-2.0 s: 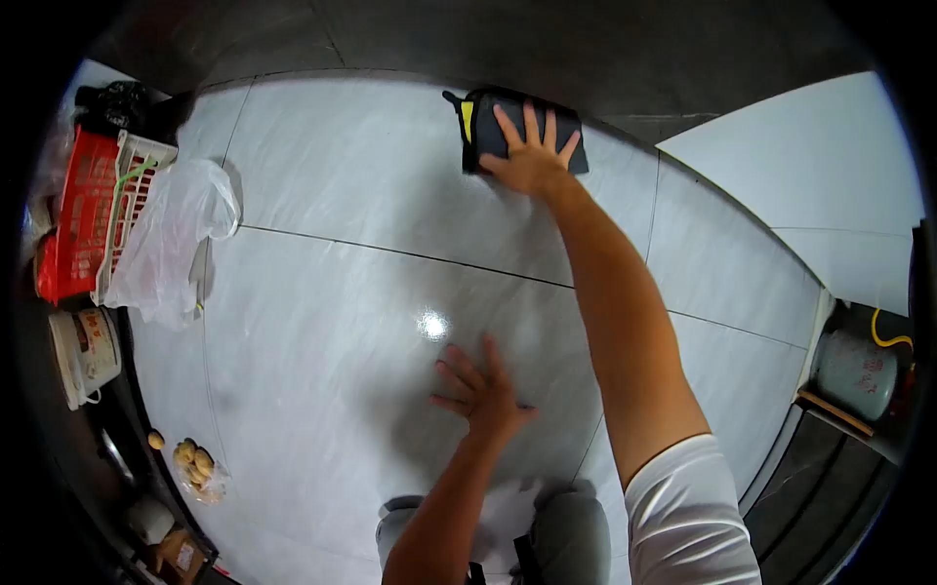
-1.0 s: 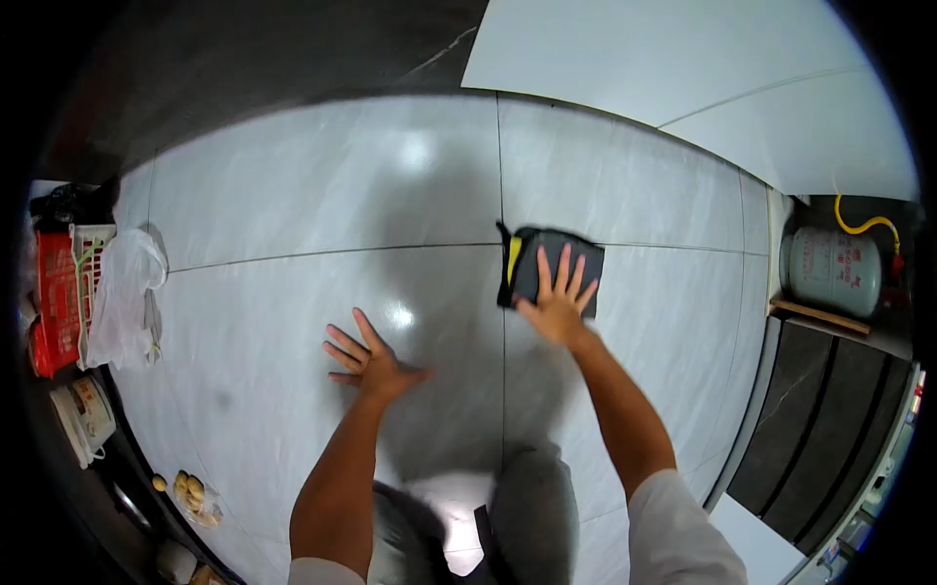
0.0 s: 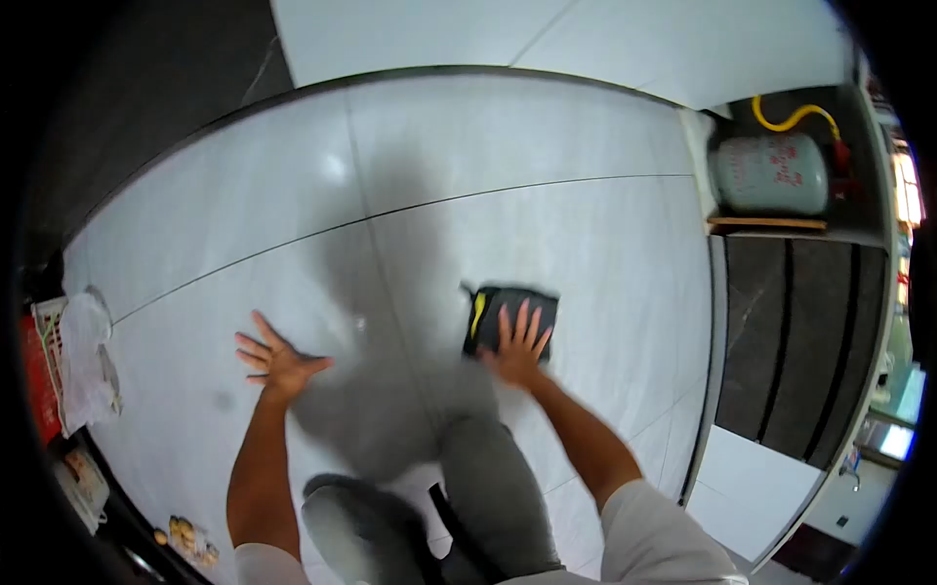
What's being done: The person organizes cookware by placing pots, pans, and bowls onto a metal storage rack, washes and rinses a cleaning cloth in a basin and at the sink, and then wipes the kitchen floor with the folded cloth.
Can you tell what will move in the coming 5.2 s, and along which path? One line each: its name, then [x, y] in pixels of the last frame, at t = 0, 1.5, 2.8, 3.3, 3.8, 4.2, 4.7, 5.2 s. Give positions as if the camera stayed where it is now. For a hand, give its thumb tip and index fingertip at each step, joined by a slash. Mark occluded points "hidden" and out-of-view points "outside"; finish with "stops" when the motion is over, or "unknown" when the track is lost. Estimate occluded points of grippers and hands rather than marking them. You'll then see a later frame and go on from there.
dark grey and yellow cleaning cloth: [511, 323] [646, 114] [696, 225] [660, 197] [700, 263] [629, 231] [578, 314] [581, 315]
left hand: [327, 365]/[251, 319] [603, 202]/[554, 152] [604, 206]/[563, 149] unknown
right hand: [477, 344]/[501, 299] [627, 110]/[640, 101] [681, 212]/[696, 219] [649, 211]/[657, 189] [697, 244]/[706, 261] [606, 238]/[623, 219] [554, 326]/[563, 305] [545, 328]/[572, 300]

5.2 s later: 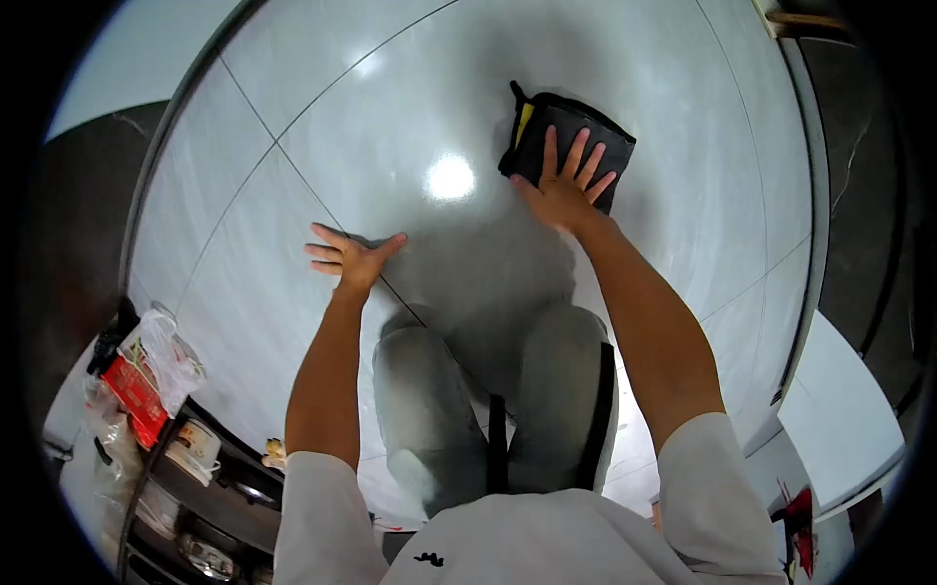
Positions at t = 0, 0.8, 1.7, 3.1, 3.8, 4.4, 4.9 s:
dark grey and yellow cleaning cloth: [570, 151] [582, 202] [235, 197] [306, 198] [221, 368] [216, 343] [234, 358]
left hand: [402, 241]/[313, 236] [389, 240]/[309, 236] [390, 228]/[314, 224] [278, 386]/[262, 390] stops
right hand: [513, 179]/[554, 132] [546, 237]/[569, 187] [250, 216]/[227, 205] [285, 206]/[296, 178] [239, 377]/[223, 378] [228, 350]/[223, 345] [214, 347]/[205, 338]

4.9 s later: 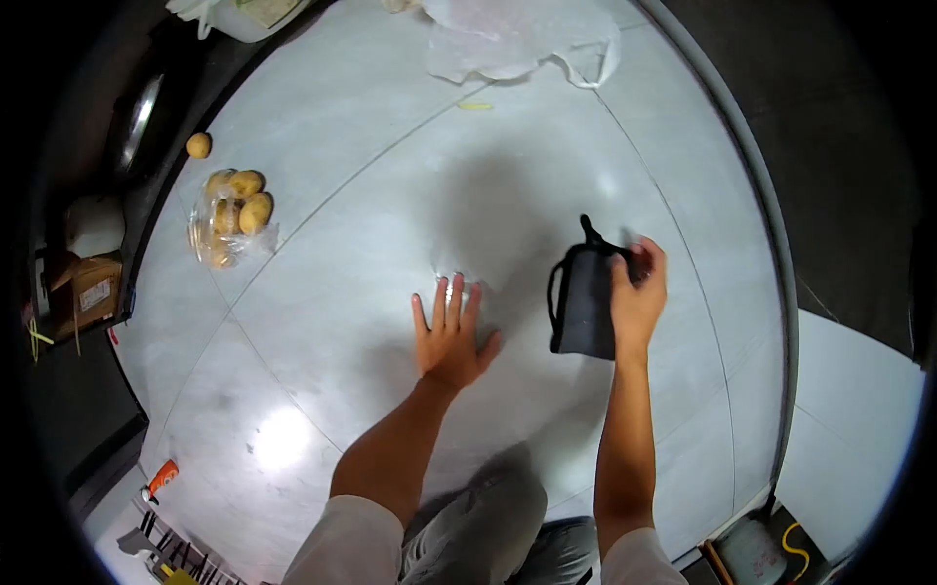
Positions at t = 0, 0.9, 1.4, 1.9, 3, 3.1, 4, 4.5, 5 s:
dark grey and yellow cleaning cloth: [593, 298] [603, 284] [614, 285] [408, 226] [551, 376] [546, 369] [517, 381] [403, 443] [373, 484]
left hand: [494, 336]/[473, 288] [495, 336]/[472, 288] [492, 334]/[471, 288] [492, 339]/[473, 294] [494, 332]/[480, 292] [494, 333]/[481, 293] [382, 441]/[335, 368] [376, 432]/[337, 380] [363, 494]/[358, 468]
right hand: [616, 257]/[632, 241] [427, 116]/[455, 88] [604, 250]/[646, 244] [378, 250]/[362, 213] [531, 355]/[570, 336] [523, 355]/[558, 329] [514, 358]/[543, 342] [387, 441]/[400, 422] [358, 480]/[375, 461]

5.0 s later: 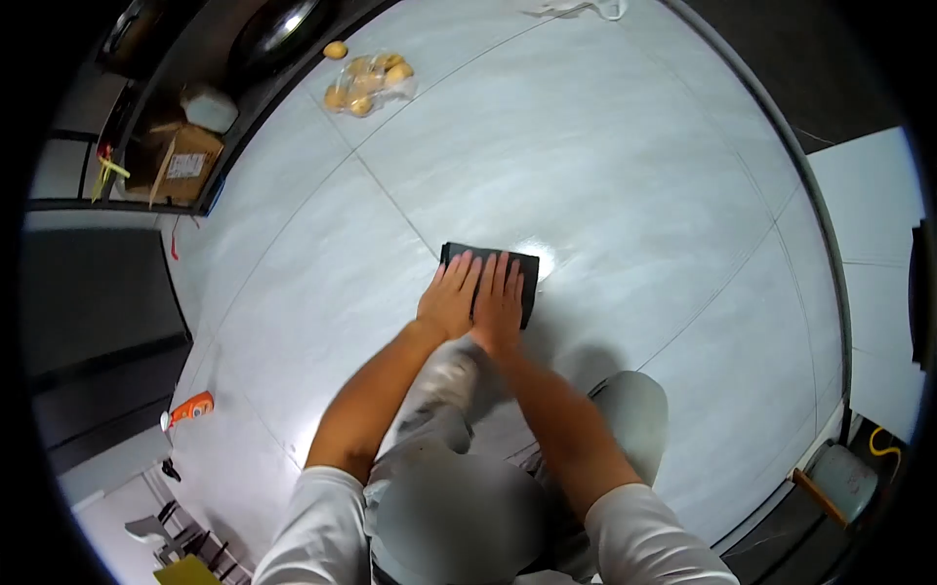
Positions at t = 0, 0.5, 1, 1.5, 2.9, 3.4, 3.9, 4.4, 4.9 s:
dark grey and yellow cleaning cloth: [489, 282] [427, 193] [394, 134] [457, 251] [526, 126] [573, 46] [575, 173] [624, 122] [651, 98]
left hand: [472, 309]/[477, 258] [419, 241]/[418, 178] [397, 186]/[394, 122] [446, 278]/[466, 228] [505, 162]/[534, 113] [565, 78]/[579, 36] [554, 205]/[583, 160] [608, 157]/[633, 114] [639, 135]/[657, 91]
right hand: [466, 301]/[492, 261] [411, 222]/[416, 176] [392, 160]/[391, 120] [439, 265]/[472, 230] [507, 159]/[535, 121] [565, 67]/[574, 39] [555, 199]/[585, 157] [611, 153]/[632, 117] [639, 122]/[654, 93]

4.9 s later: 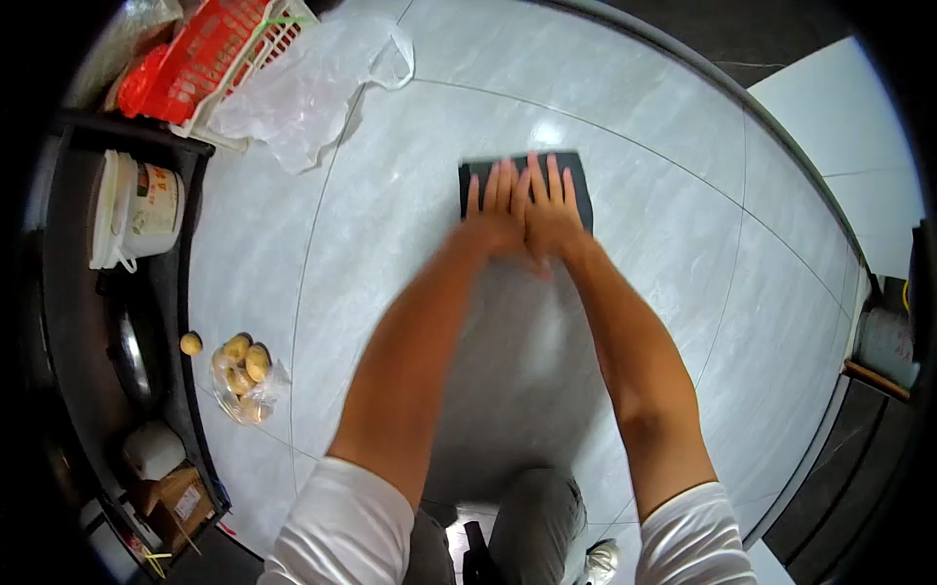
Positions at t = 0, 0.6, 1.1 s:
dark grey and yellow cleaning cloth: [526, 196] [587, 423] [582, 487]
left hand: [540, 284]/[528, 176] [578, 486]/[594, 412] [568, 532]/[583, 479]
right hand: [530, 242]/[525, 179] [571, 456]/[591, 404] [568, 509]/[584, 478]

